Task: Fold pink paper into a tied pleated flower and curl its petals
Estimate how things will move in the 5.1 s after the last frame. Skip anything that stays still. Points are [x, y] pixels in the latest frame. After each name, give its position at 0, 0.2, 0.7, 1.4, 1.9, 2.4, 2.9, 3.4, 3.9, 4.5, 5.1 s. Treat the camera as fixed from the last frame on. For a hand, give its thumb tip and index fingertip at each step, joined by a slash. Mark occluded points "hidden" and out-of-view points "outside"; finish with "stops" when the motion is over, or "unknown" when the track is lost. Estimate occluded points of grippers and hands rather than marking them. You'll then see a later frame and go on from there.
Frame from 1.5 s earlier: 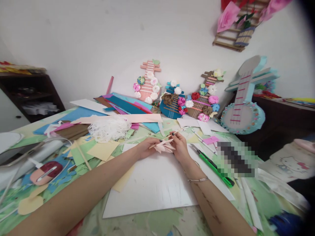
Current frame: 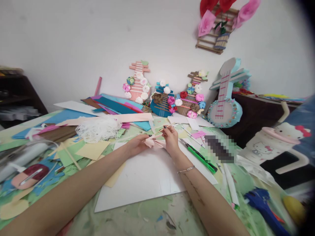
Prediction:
pink pleated paper flower: [154, 142] [152, 143] [142, 156] [140, 164] [141, 164] [142, 168] [147, 175] [146, 177] [147, 175] [149, 169] [149, 168]
thin wooden stick: [159, 134] [164, 128] [159, 133] [190, 141] [163, 137] [172, 145] [151, 149] [153, 151] [152, 150] [154, 144] [154, 145]
left hand: [150, 138]/[154, 138] [150, 137]/[154, 138] [142, 144]/[147, 145] [145, 152]/[146, 155] [142, 156]/[144, 151] [146, 163]/[147, 155] [149, 169]/[152, 159] [147, 169]/[152, 160] [148, 170]/[152, 159] [152, 165]/[151, 156] [151, 163]/[151, 157]
right hand: [164, 128]/[165, 129] [166, 125]/[167, 126] [158, 128]/[160, 131] [187, 138]/[191, 141] [167, 151]/[164, 144] [168, 153]/[168, 146] [150, 166]/[151, 165] [148, 168]/[150, 164] [149, 166]/[151, 165] [153, 160]/[155, 158] [154, 160]/[154, 159]

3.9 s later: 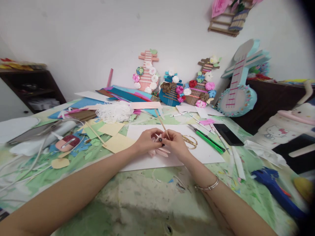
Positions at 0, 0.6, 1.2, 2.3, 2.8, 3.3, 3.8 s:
pink pleated paper flower: [159, 148] [160, 144] [161, 143] stops
thin wooden stick: [164, 127] [165, 122] [165, 124] [165, 122] stops
left hand: [160, 144]/[163, 137] [164, 140]/[162, 134] [163, 138]/[162, 135] [162, 139]/[160, 134] [162, 139]/[161, 132] stops

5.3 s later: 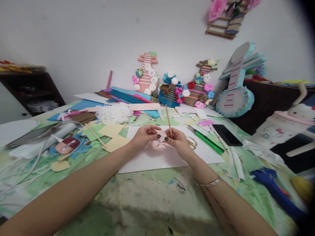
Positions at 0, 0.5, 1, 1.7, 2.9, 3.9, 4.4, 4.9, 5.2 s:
thin wooden stick: [169, 123] [166, 124] [162, 129] [158, 132] [162, 134] [162, 134] [161, 134] [159, 136] [159, 136]
right hand: [164, 138]/[165, 135] [161, 141]/[164, 135] [162, 142]/[163, 138] [172, 135]/[167, 134] [170, 135]/[166, 135] [171, 134]/[167, 135] [169, 134]/[168, 136] [166, 136]/[166, 139] [165, 136]/[166, 138]

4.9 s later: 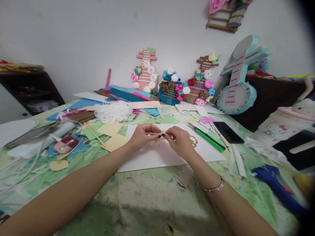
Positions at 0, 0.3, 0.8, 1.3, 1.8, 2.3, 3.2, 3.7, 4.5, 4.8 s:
pink pleated paper flower: [159, 136] [159, 136] [159, 135] [160, 135] [160, 135] [160, 134] [160, 134] [157, 135] [154, 139] [154, 138]
right hand: [165, 134]/[166, 137] [165, 135]/[165, 136] [165, 134]/[166, 136] [165, 135]/[167, 137] [165, 136]/[167, 137] [166, 135]/[167, 137] [166, 136]/[166, 137] [165, 136]/[164, 137] [163, 138]/[160, 137] [163, 139]/[158, 138]

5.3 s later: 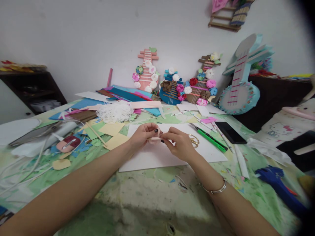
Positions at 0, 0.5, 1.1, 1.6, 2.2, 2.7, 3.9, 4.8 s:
pink pleated paper flower: [156, 138] [155, 139] [159, 131] [160, 136] [159, 136] [156, 135] stops
thin wooden stick: [159, 138] [159, 139] [160, 131] [159, 129] [159, 129] [157, 128] stops
left hand: [161, 132]/[158, 132] [160, 128]/[156, 129] [162, 137]/[157, 117] [159, 133]/[158, 129] [159, 135]/[160, 131] [157, 133]/[156, 130] stops
right hand: [164, 139]/[160, 138] [163, 139]/[159, 138] [168, 134]/[162, 132] [164, 134]/[161, 132] [165, 134]/[162, 132] [164, 133]/[163, 132] [162, 135]/[166, 138] [163, 133]/[166, 140]

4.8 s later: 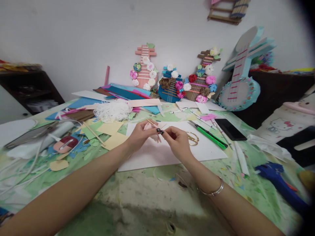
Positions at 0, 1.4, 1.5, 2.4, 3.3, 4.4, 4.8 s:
thin wooden stick: [155, 125] [154, 134] [154, 134] [156, 133] [157, 136] [159, 134] [161, 134]
left hand: [160, 130]/[157, 127] [160, 138]/[155, 134] [160, 137]/[156, 135] [161, 133]/[160, 134] [159, 130]/[157, 133] [156, 127]/[157, 132] [158, 129]/[154, 132]
right hand: [162, 132]/[165, 139] [163, 135]/[164, 139] [163, 136]/[164, 140] [166, 134]/[165, 137] [165, 137]/[157, 137] [169, 135]/[164, 135] [168, 133]/[165, 135]

